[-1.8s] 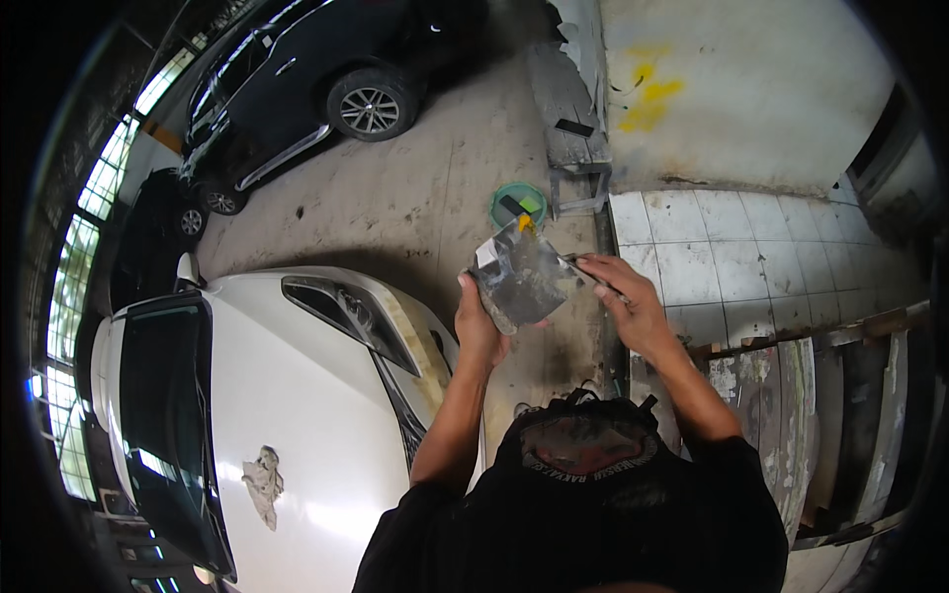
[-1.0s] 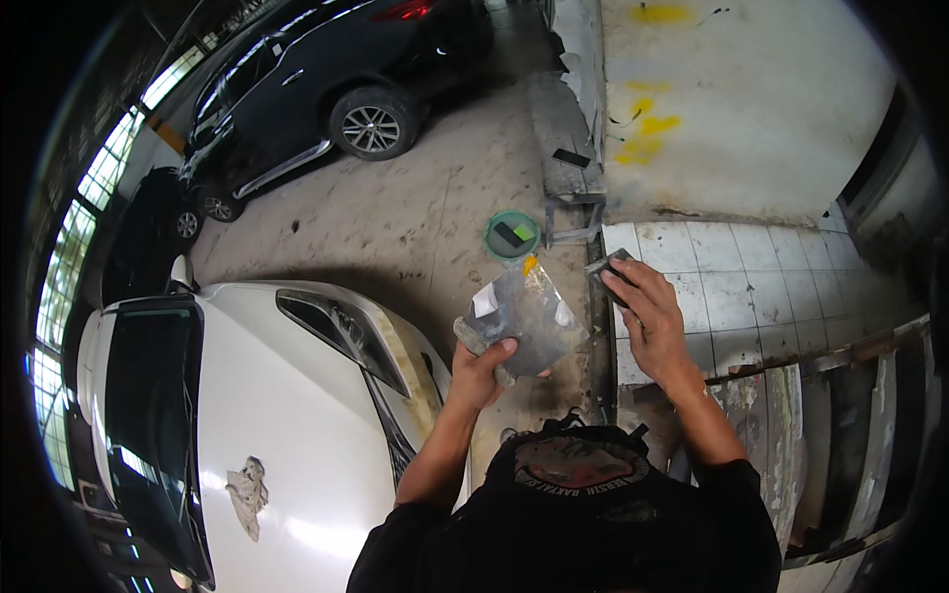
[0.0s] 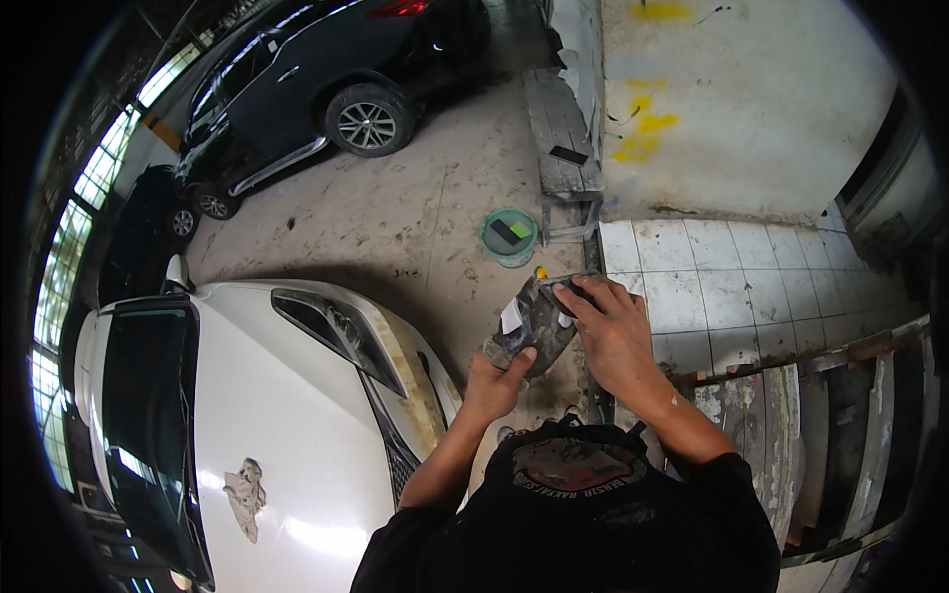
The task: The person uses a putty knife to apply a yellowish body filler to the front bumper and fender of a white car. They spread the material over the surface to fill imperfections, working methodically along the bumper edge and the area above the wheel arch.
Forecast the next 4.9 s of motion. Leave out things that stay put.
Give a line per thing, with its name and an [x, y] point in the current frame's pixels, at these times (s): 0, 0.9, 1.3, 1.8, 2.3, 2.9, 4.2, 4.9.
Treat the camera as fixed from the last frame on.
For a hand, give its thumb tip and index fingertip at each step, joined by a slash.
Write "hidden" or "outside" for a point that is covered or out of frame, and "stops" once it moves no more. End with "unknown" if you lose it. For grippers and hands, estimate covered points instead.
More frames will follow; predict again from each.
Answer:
wide metal scraper with filler blobs and white label: [529, 326] [523, 320] [530, 327] [515, 323] [507, 315] [508, 321] [510, 303] [525, 316]
wide plain metal scraper: [568, 286] [590, 297] [575, 298] [572, 303] [585, 322] [592, 303] [580, 296] [596, 291]
left hand: [530, 350]/[536, 339] [508, 340]/[519, 309] [531, 350]/[539, 327] [501, 343]/[510, 311] [517, 351]/[501, 311] [505, 345]/[513, 308] [503, 332]/[511, 291] [529, 348]/[528, 318]
right hand: [584, 324]/[564, 290] [623, 328]/[591, 306] [596, 327]/[564, 302] [592, 341]/[575, 309] [613, 310]/[595, 293] [613, 332]/[581, 312] [595, 319]/[578, 289] [628, 287]/[606, 267]

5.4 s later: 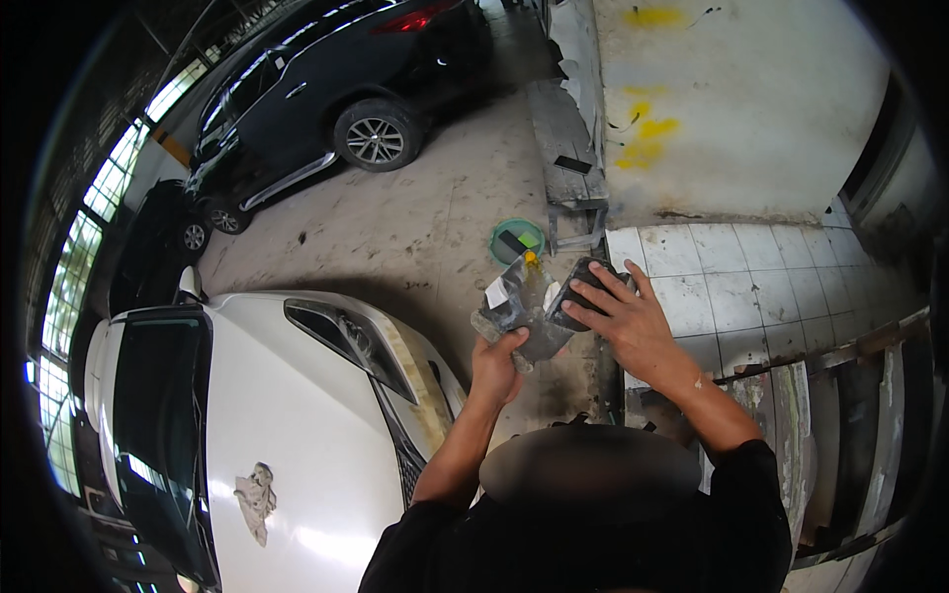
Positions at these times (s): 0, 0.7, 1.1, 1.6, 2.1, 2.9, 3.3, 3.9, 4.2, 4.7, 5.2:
wide metal scraper with filler blobs and white label: [520, 310] [523, 312] [523, 298] [519, 296] [517, 284] [503, 299] [507, 303] [510, 307] [492, 293] [517, 311] [507, 305]
wide plain metal scraper: [580, 295] [562, 294] [629, 263] [591, 286] [607, 298] [600, 269] [571, 282] [554, 293] [592, 274] [586, 273] [566, 287]
left hand: [523, 334]/[519, 301] [515, 335]/[516, 299] [509, 320]/[516, 286] [515, 316]/[514, 279] [516, 315]/[506, 282] [510, 333]/[514, 294] [510, 327]/[510, 292] [504, 329]/[509, 295] [485, 324]/[485, 285] [525, 342]/[521, 312] [510, 330]/[508, 295]
right hand: [607, 321]/[579, 304] [589, 330]/[565, 299] [647, 277]/[626, 259] [611, 310]/[594, 285] [637, 290]/[622, 265] [622, 281]/[603, 252] [603, 310]/[569, 294] [578, 325]/[549, 297] [612, 305]/[600, 276] [620, 266]/[601, 246] [598, 314]/[566, 298]

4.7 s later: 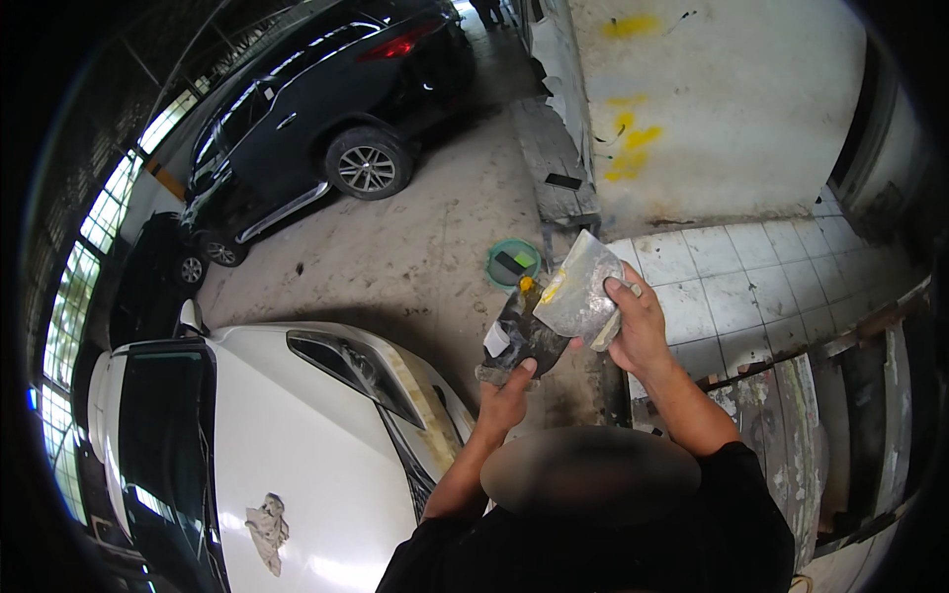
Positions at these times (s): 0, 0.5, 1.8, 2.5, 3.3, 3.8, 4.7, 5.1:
wide metal scraper with filler blobs and white label: [519, 332] [509, 327] [500, 308] [512, 318] [518, 316] [512, 311] [544, 327] [546, 319]
wide plain metal scraper: [583, 291] [565, 306] [594, 304] [570, 296] [593, 294] [601, 289] [635, 262] [590, 327]
left hand: [529, 362]/[523, 333] [514, 351]/[509, 317] [503, 339]/[490, 308] [513, 345]/[507, 309] [514, 341]/[515, 308] [513, 336]/[512, 303] [531, 353]/[544, 321] [534, 341]/[545, 314]
right hand: [616, 281]/[595, 263] [598, 329]/[566, 316] [618, 297]/[600, 282] [598, 322]/[573, 302] [594, 318]/[574, 287] [600, 314]/[582, 287] [651, 251]/[647, 244] [586, 325]/[585, 312]

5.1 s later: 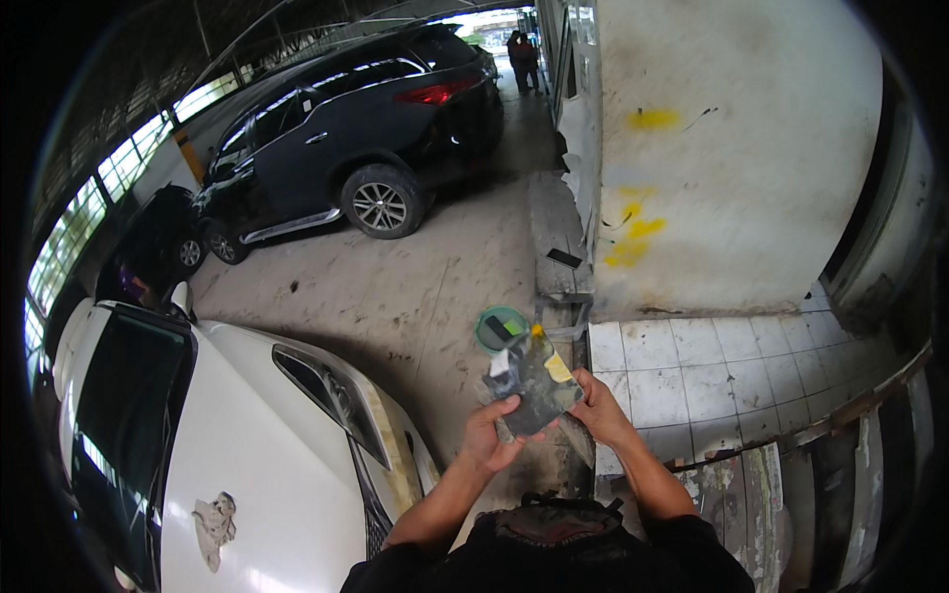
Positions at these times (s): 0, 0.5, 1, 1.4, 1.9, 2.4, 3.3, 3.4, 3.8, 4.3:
wide metal scraper with filler blobs and white label: [531, 384] [499, 361] [498, 379] [499, 379] [496, 380] [487, 370] [492, 384] [493, 381] [496, 383] [485, 371]
wide plain metal scraper: [569, 397] [577, 380] [574, 374] [553, 371] [543, 372] [596, 355] [555, 374] [549, 370] [547, 369] [572, 361]
left hand: [517, 402]/[531, 380] [501, 392]/[496, 363] [502, 399]/[507, 370] [502, 401]/[505, 374] [500, 404]/[504, 374] [482, 398]/[486, 362] [493, 405]/[497, 374] [496, 404]/[498, 373] [501, 404]/[500, 372] [477, 399]/[481, 364]
right hand: [566, 396]/[567, 383] [605, 374]/[603, 364] [583, 390]/[570, 373] [577, 396]/[553, 380] [566, 395]/[537, 380] [605, 375]/[596, 351] [581, 399]/[551, 382] [577, 398]/[549, 380] [569, 396]/[540, 381] [595, 387]/[586, 362]

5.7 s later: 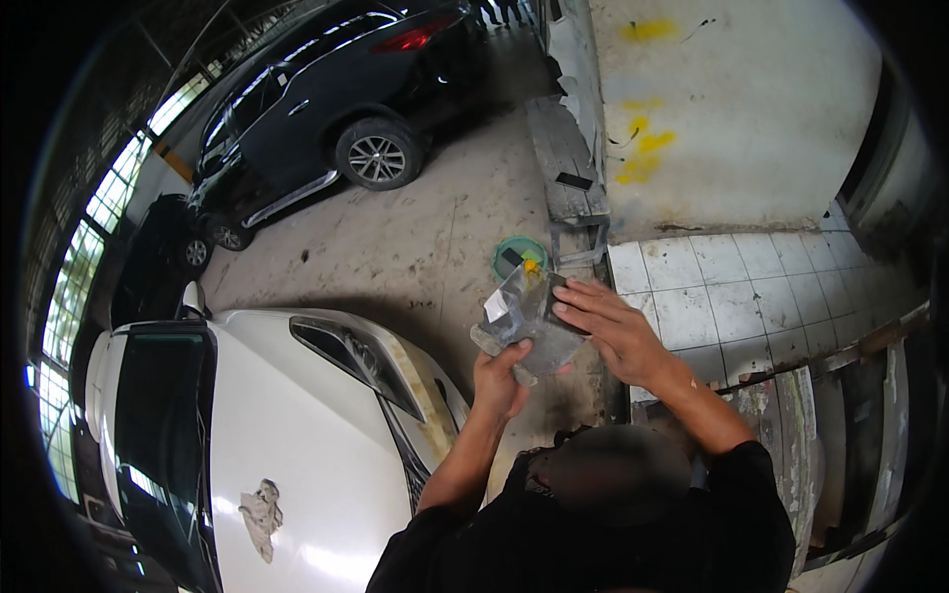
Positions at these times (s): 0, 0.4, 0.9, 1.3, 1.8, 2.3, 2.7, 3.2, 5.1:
wide metal scraper with filler blobs and white label: [525, 320] [499, 305] [533, 328] [515, 323] [526, 324] [510, 313] [546, 342] [525, 333] [519, 335]
wide plain metal scraper: [560, 302] [621, 280] [603, 277] [587, 303] [572, 303] [636, 288] [609, 297] [596, 312] [613, 323]
left hand: [525, 344]/[526, 308] [501, 337]/[499, 297] [541, 356]/[543, 318] [518, 345]/[518, 310] [527, 349]/[527, 313] [514, 342]/[511, 302] [562, 370]/[563, 330] [521, 361]/[525, 319] [508, 356]/[520, 320]
right hand: [590, 331]/[561, 311] [630, 306]/[619, 281] [637, 273]/[617, 253] [609, 331]/[578, 318] [596, 336]/[566, 311] [648, 311]/[635, 288] [640, 294]/[622, 274] [625, 342]/[596, 320] [636, 324]/[613, 327]

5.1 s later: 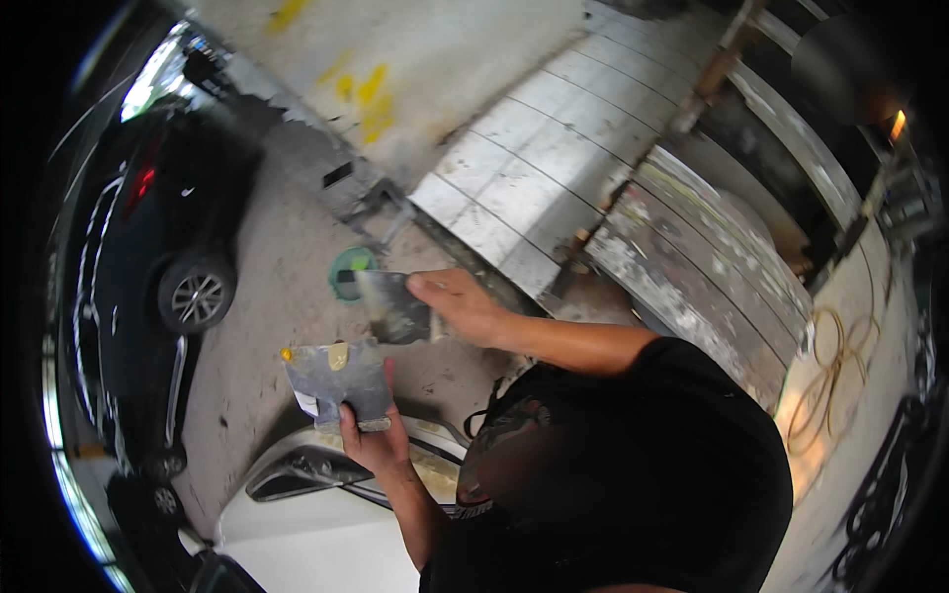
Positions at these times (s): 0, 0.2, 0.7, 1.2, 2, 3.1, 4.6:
wide metal scraper with filler blobs and white label: [338, 384] [386, 361] [342, 381] [320, 410] [308, 453] [357, 421] [411, 441]
wide plain metal scraper: [394, 305] [411, 312] [352, 342] [322, 363] [291, 416] [340, 392] [393, 430]
small putty knife: hidden hidden [646, 270] [657, 287] [363, 458] [346, 392] [438, 382]
left hand: [342, 412]/[332, 370] [376, 387]/[380, 352] [338, 402]/[343, 379] [322, 427]/[318, 408] [316, 456]/[318, 444] [367, 424]/[366, 420] [426, 439]/[413, 439]
right hand: [411, 289]/[404, 304] [428, 300]/[413, 322] [636, 286]/[643, 286] [667, 287]/[671, 278] [375, 456]/[372, 450] [354, 392]/[352, 389] [441, 382]/[438, 384]

